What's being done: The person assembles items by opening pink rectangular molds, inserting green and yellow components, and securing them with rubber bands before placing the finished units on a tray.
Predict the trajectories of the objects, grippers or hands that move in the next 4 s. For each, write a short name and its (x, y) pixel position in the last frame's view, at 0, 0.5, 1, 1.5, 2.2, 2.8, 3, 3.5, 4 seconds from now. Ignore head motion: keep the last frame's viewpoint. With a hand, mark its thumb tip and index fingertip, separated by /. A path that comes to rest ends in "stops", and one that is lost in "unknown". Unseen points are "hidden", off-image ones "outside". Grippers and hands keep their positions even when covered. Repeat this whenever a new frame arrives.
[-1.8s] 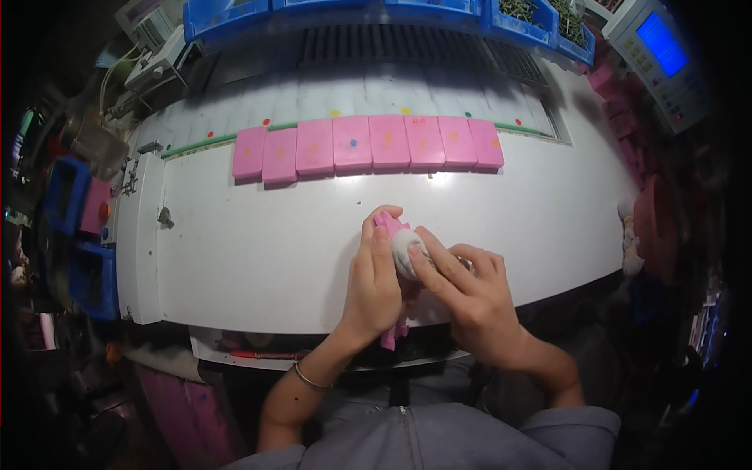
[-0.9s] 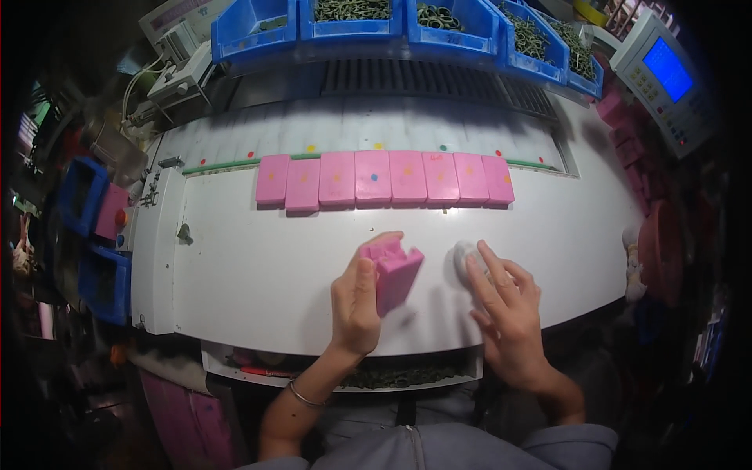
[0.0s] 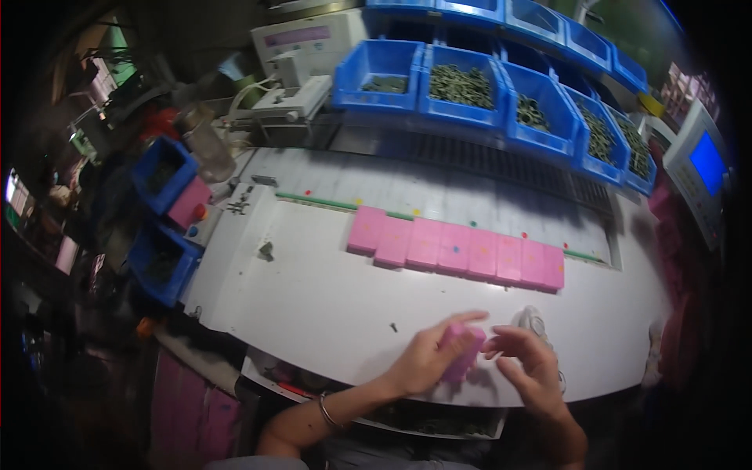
pink rectangular mold: (462, 351) (286, 142) (304, 150) hidden hidden hidden hidden hidden hidden
pink rectangular mold: (552, 268) (552, 268) (559, 293) (471, 350) (452, 368) (448, 375) (446, 382) (449, 392) (466, 402)
small green molded ring: hidden hidden hidden hidden (456, 363) (455, 366) (452, 372) (492, 388) (488, 379)
left hand: (468, 333)/(480, 313) (295, 154)/(286, 149) (418, 244)/(419, 237) (453, 320)/(479, 332) (449, 333)/(468, 369) (449, 334)/(462, 375) (447, 333)/(464, 379) (453, 329)/(482, 368) (482, 383)/(488, 367)
right hand: (499, 360)/(496, 333) (558, 303)/(556, 260) (547, 321)/(561, 265) (461, 387)/(503, 359) (493, 337)/(482, 331) (467, 362)/(474, 359) (465, 375)/(471, 364) (496, 389)/(496, 382) (494, 387)/(498, 367)

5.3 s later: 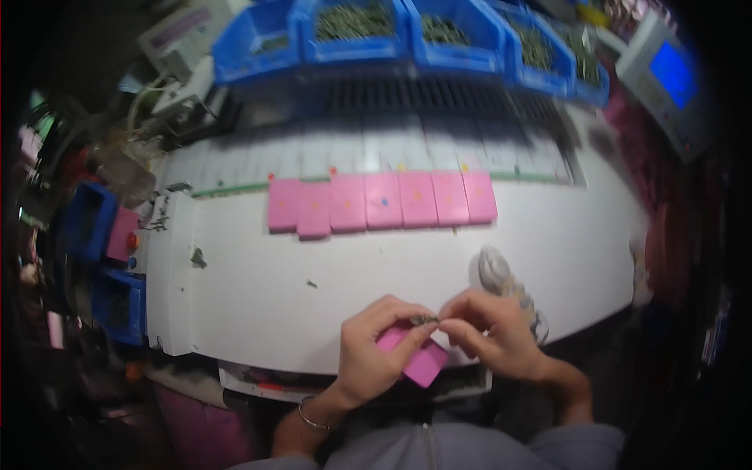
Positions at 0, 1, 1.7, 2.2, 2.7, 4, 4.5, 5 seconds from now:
pink rectangular mold: (416, 355) (485, 354) (447, 345) (438, 336) (432, 346) (440, 326) (359, 302) (195, 148)
white cloth bundle with rubber bands: (509, 291) (509, 291) (461, 310) (454, 308) (459, 311) (520, 291) stops
left hand: (425, 325)/(427, 317) (435, 338)/(458, 269) (399, 273)/(430, 268) (393, 268)/(426, 258) (403, 273)/(436, 266) (430, 324)/(421, 259) (358, 261)/(385, 252) (199, 151)/(189, 149)
right hand: (443, 325)/(444, 324) (431, 268)/(414, 301) (473, 336)/(452, 304) (465, 338)/(440, 309) (472, 339)/(444, 307) (435, 325)/(435, 291) (442, 283)/(444, 235) (489, 237)/(476, 186)

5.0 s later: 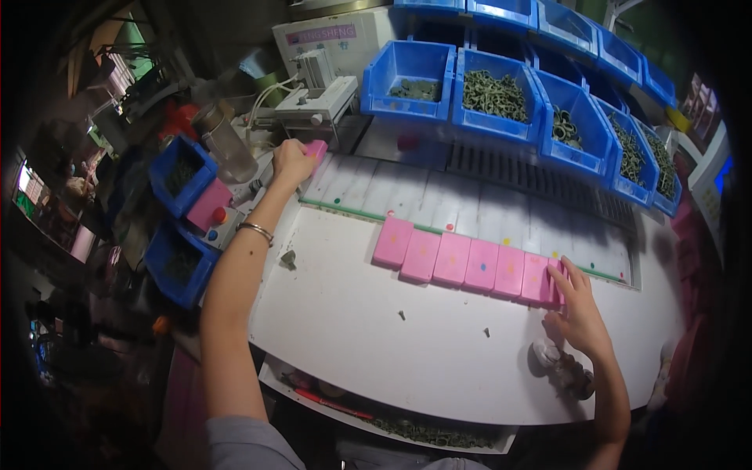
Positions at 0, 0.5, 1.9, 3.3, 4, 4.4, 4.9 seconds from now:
pink rectangular mold: (556, 284) (538, 311) (478, 391) (479, 429) (460, 406) (427, 361) (411, 370)
small green molded ring: hidden hidden (492, 376) (494, 409) (482, 390) (436, 323) (481, 309)
left hand: (313, 157)/(303, 152) (485, 291)/(476, 267) (487, 345)/(502, 381) (495, 415)/(507, 403) (477, 390)/(490, 379) (442, 330)/(445, 321) (413, 327)/(424, 329)
right hand: (553, 318)/(555, 269) (532, 342)/(554, 272) (507, 372)/(507, 369) (500, 416)/(522, 401) (502, 394)/(506, 386) (457, 333)/(461, 325) (474, 303)/(475, 294)

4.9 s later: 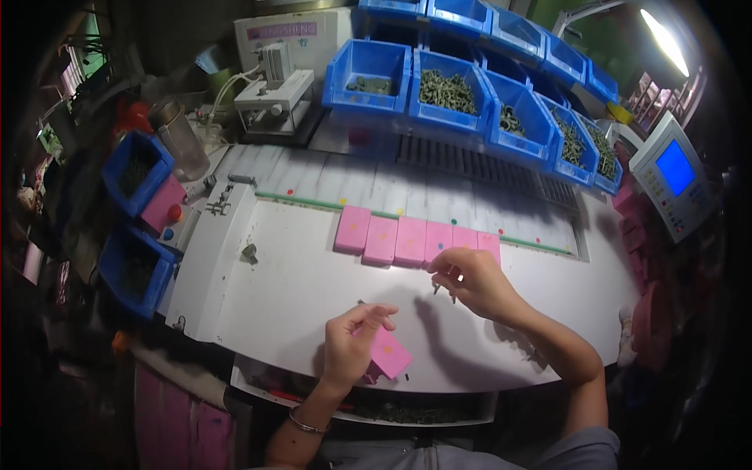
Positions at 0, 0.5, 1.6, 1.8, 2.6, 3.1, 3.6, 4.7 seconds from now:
pink rectangular mold: (387, 351) (360, 345) (556, 331) (548, 336) (496, 344) (493, 345) (494, 335) (490, 335)
white cloth bundle with rubber bands: (521, 341) (521, 341) (521, 341) (521, 341) (481, 341) (480, 345) (500, 344) (545, 320)
left hand: (383, 308)/(392, 310) (335, 299)/(343, 287) (482, 328)/(483, 288) (472, 322)/(485, 313) (443, 304)/(461, 304) (448, 303)/(460, 300) (451, 313)/(463, 307) (472, 355)/(465, 307)
right hand: (436, 280)/(435, 272) (445, 291)/(447, 285) (492, 297)/(466, 324) (493, 317)/(482, 298) (487, 361)/(481, 328) (482, 370)/(478, 339) (501, 369)/(502, 326) (463, 359)/(468, 337)

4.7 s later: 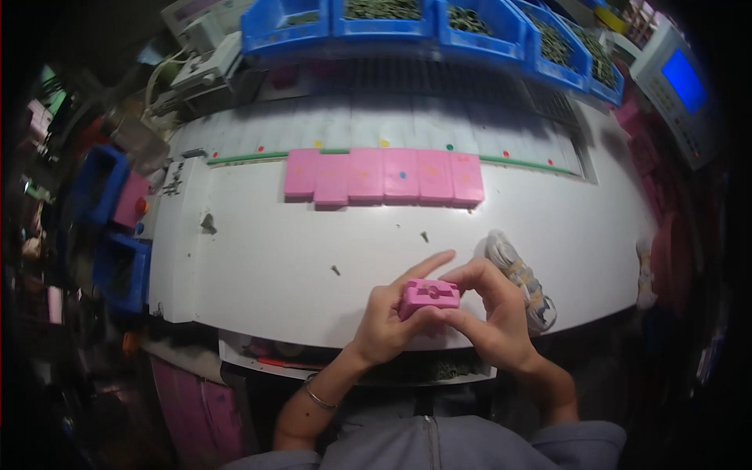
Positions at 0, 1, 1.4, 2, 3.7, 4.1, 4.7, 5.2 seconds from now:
pink rectangular mold: (429, 298) (207, 127) (222, 112) (226, 106) hidden hidden hidden hidden
pink mold with red writing: (466, 179) (466, 179) (466, 179) (445, 263) (429, 312) (436, 312) (435, 336) (434, 340)
small green molded ring: hidden hidden hidden hidden (437, 297) (457, 298) (473, 306) (467, 312)
left hand: (444, 311)/(441, 247) (222, 128)/(222, 128) (229, 110)/(216, 116) (461, 262)/(455, 257) (427, 254)/(453, 305) (433, 249)/(459, 301) (463, 316)/(468, 287) (454, 315)/(459, 293)
right hand: (439, 314)/(444, 286) (480, 229)/(488, 184) (478, 223)/(490, 167) (442, 299)/(456, 207) (451, 300)/(457, 290) (459, 303)/(464, 292) (482, 315)/(482, 295) (473, 321)/(476, 296)

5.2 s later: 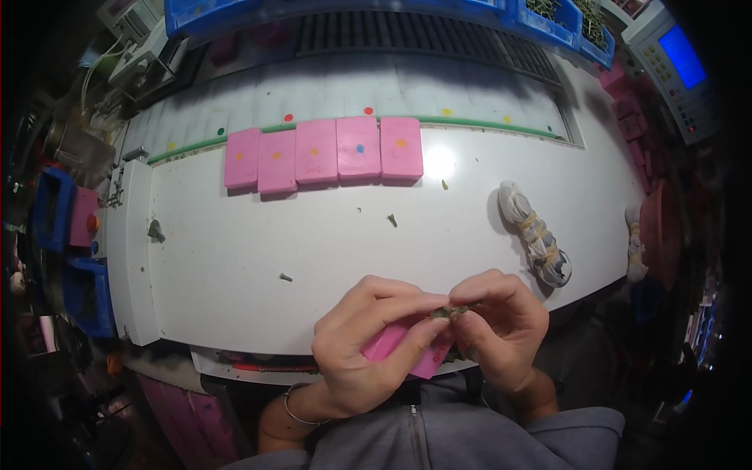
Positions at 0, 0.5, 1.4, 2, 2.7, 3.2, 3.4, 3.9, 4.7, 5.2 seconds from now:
pink mold with red writing: (410, 345) (410, 345) (354, 293) (418, 303) (406, 296) (403, 290) (410, 295) (412, 290) (380, 254) (390, 272)
white cloth bundle with rubber bands: (535, 235) (535, 235) (535, 235) (535, 235) (458, 287) (449, 287) (452, 295) (452, 270) (496, 242) (523, 246)
small green molded ring: (447, 313) (414, 312) hidden hidden hidden hidden hidden hidden hidden hidden
left hand: (432, 317)/(436, 294) (428, 317)/(431, 305) (259, 252)/(354, 224) (384, 274)/(457, 222) (375, 242)/(402, 219) (376, 243)/(395, 212) (377, 246)/(406, 225) (388, 241)/(432, 261) (328, 241)/(387, 217) (405, 277)/(401, 215)
right hand: (454, 321)/(457, 294) (447, 312)/(456, 304) outside/(301, 3) (461, 221)/(418, 256) (455, 310)/(430, 275) (446, 313)/(421, 289) (454, 321)/(432, 300) (460, 305)/(431, 272) (485, 283)/(469, 235) (402, 286)/(398, 251)

